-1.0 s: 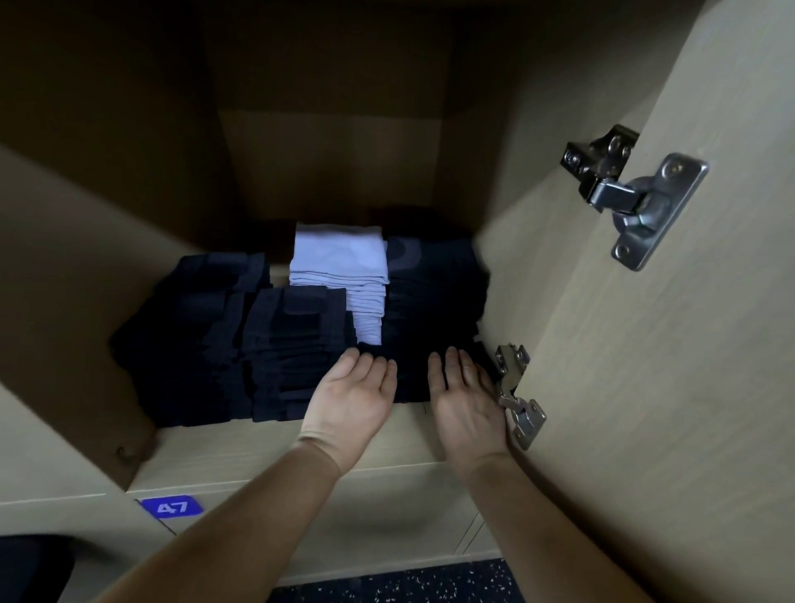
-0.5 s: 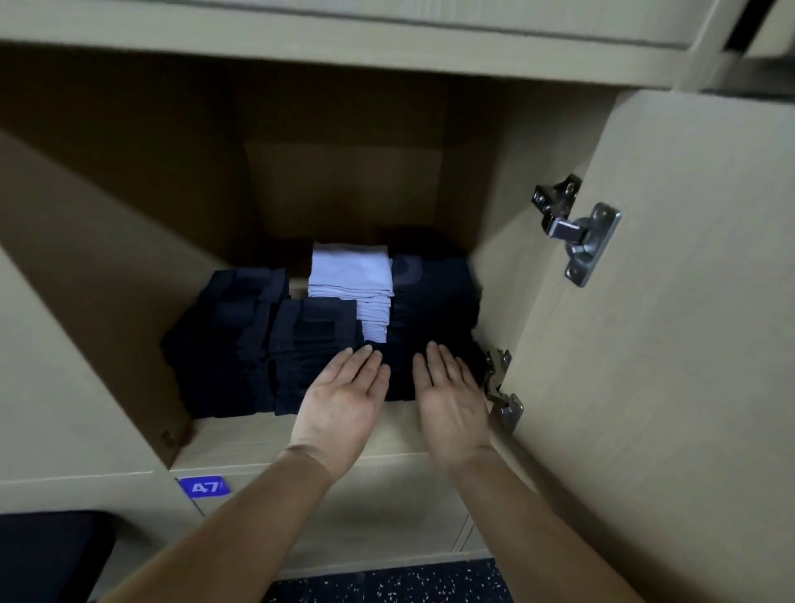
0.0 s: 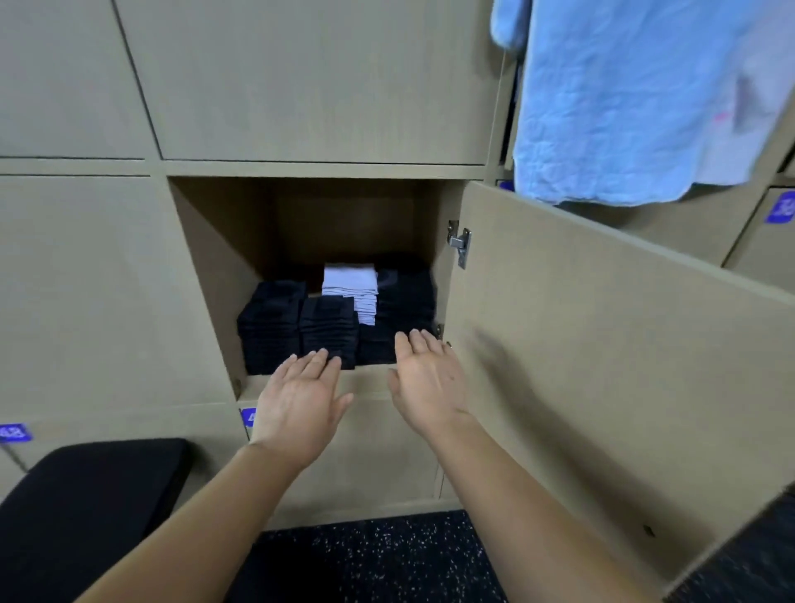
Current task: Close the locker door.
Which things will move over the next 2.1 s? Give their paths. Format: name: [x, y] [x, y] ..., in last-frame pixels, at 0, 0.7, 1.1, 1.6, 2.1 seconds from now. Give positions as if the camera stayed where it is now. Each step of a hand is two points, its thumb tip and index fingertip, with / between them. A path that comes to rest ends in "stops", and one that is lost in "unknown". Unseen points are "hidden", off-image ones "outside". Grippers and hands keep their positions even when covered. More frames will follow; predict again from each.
wooden locker door number 34: [596, 367] [596, 367] [643, 451] [515, 497] [341, 368]
left hand: [354, 381]/[337, 340] [778, 575]/[668, 425] [720, 529]/[651, 422] [508, 576]/[520, 518] [197, 467]/[178, 413]
right hand: [397, 368]/[403, 335] outside outside [562, 595]/[515, 487] [296, 438]/[256, 369]

